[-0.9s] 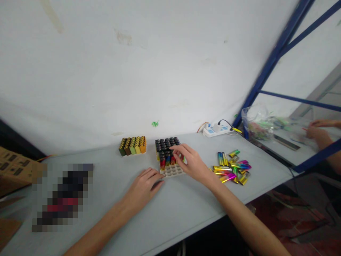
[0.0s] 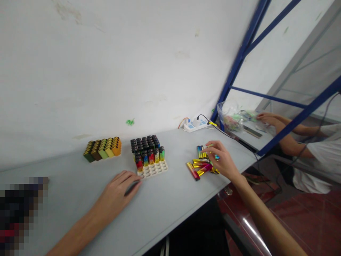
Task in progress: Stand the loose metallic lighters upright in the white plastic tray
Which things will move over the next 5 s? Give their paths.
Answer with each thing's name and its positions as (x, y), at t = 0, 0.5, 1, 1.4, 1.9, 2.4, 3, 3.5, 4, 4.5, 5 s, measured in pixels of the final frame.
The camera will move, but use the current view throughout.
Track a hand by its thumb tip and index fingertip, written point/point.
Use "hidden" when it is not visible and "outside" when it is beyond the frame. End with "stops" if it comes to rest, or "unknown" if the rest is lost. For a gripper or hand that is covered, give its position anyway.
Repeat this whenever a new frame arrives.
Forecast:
red and gold lighter: (193, 171) (193, 171) (187, 170) (162, 165) (146, 163) stops
silver and gold lighter: hidden hidden hidden hidden hidden hidden (200, 161) (187, 157) (184, 149) (163, 160) (154, 164)
right hand: (209, 152)/(202, 153) (199, 164)/(197, 161) (191, 173)/(194, 172) (163, 166)/(163, 162) (144, 167)/(148, 161) (141, 168)/(148, 164) (198, 163)/(195, 158) (185, 159)/(186, 157) (181, 152)/(179, 149) (162, 163)/(160, 159) (151, 168)/(150, 160)

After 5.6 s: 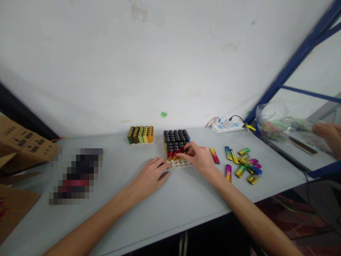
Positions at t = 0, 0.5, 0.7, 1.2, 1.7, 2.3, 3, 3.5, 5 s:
green and gold lighter: (244, 151) (244, 151) (244, 151) (244, 151) (244, 151) (235, 142) (225, 146) (219, 148) (189, 151)
magenta and gold lighter: (229, 173) (229, 173) (229, 173) (229, 173) (229, 173) (212, 169) (202, 159) stops
green and gold lighter: (240, 171) (240, 171) (240, 171) (240, 171) (240, 171) (220, 160) (207, 170) stops
red and gold lighter: (214, 156) (214, 156) (214, 156) (214, 156) (214, 156) (206, 152) (201, 147) (201, 147) hidden
blue and gold lighter: (228, 153) (228, 153) (228, 153) (228, 153) (228, 153) (211, 145) (207, 143) (207, 143) hidden
silver and gold lighter: (234, 156) (234, 156) (234, 156) (234, 156) (234, 156) (214, 146) (211, 145) (211, 145) hidden
silver and gold lighter: (253, 179) (253, 179) (253, 179) (253, 179) (252, 178) (243, 174) (227, 168) stops
right hand: (177, 154)/(184, 151) (181, 153)/(182, 150) (179, 155)/(181, 149) (180, 156)/(184, 152) (237, 177)/(242, 156) (209, 164)/(209, 149) (223, 142)/(224, 137) (220, 150)/(216, 144) (187, 155)/(191, 149)

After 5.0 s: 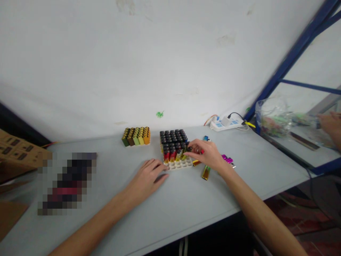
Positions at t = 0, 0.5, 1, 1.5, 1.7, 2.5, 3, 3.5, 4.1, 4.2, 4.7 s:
magenta and gold lighter: (197, 162) (197, 162) (197, 162) (200, 160) (201, 151) (197, 154) (192, 154) (190, 153) stops
right hand: (185, 156)/(188, 149) (184, 155)/(189, 150) (191, 145)/(192, 143) (196, 165)/(194, 161) (196, 157)/(198, 153) (193, 158)/(191, 152) (188, 158)/(190, 151) (190, 153)/(187, 147) (191, 153)/(191, 148) (192, 153)/(191, 150) (212, 173)/(205, 169)

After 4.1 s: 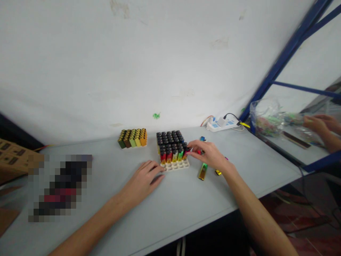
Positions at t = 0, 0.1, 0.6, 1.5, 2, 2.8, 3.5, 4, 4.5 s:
green and gold lighter: (202, 171) (202, 171) (203, 170) (170, 161) (168, 161) stops
blue and gold lighter: hidden hidden hidden (211, 160) (211, 160) (211, 160) (211, 159) (211, 159) (204, 153)
right hand: (188, 153)/(187, 149) (188, 154)/(187, 150) (208, 174)/(202, 170) (171, 162)/(170, 156) (170, 161)/(168, 157) (159, 163)/(168, 160) (210, 173)/(204, 169) (212, 162)/(211, 153) (208, 154)/(207, 148)

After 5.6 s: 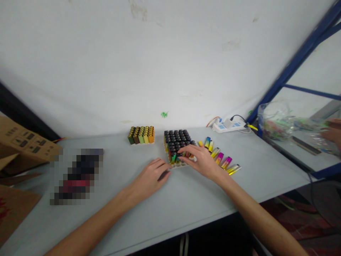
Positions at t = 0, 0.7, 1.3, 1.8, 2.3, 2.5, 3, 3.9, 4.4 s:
red and gold lighter: (202, 147) (202, 147) (202, 141) (192, 159) (184, 155) stops
blue and gold lighter: (207, 142) (207, 142) (207, 142) (207, 142) (207, 142) (207, 142) (207, 142) (209, 148) (202, 158)
right hand: (179, 158)/(177, 155) (202, 154)/(204, 138) (204, 143)/(204, 139) (195, 157)/(192, 152) (187, 155)/(181, 151) (187, 155)/(180, 149) (208, 147)/(208, 138) (211, 152)/(207, 138) (201, 158)/(198, 153)

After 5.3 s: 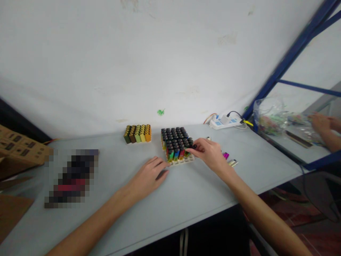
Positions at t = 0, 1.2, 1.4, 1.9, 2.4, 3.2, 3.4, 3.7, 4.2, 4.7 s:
silver and gold lighter: hidden (213, 150) (213, 150) (211, 149) (196, 152) (193, 152) stops
silver and gold lighter: hidden (209, 143) (209, 143) (209, 143) hidden hidden hidden (208, 143) (210, 142) (197, 157)
right hand: (186, 151)/(193, 149) (216, 158)/(214, 147) (210, 159)/(211, 145) (206, 155)/(207, 143) (196, 152)/(197, 140) (196, 153)/(193, 148) (196, 152)/(194, 149) (209, 141)/(208, 140) (206, 142)/(206, 133) (194, 153)/(195, 146)

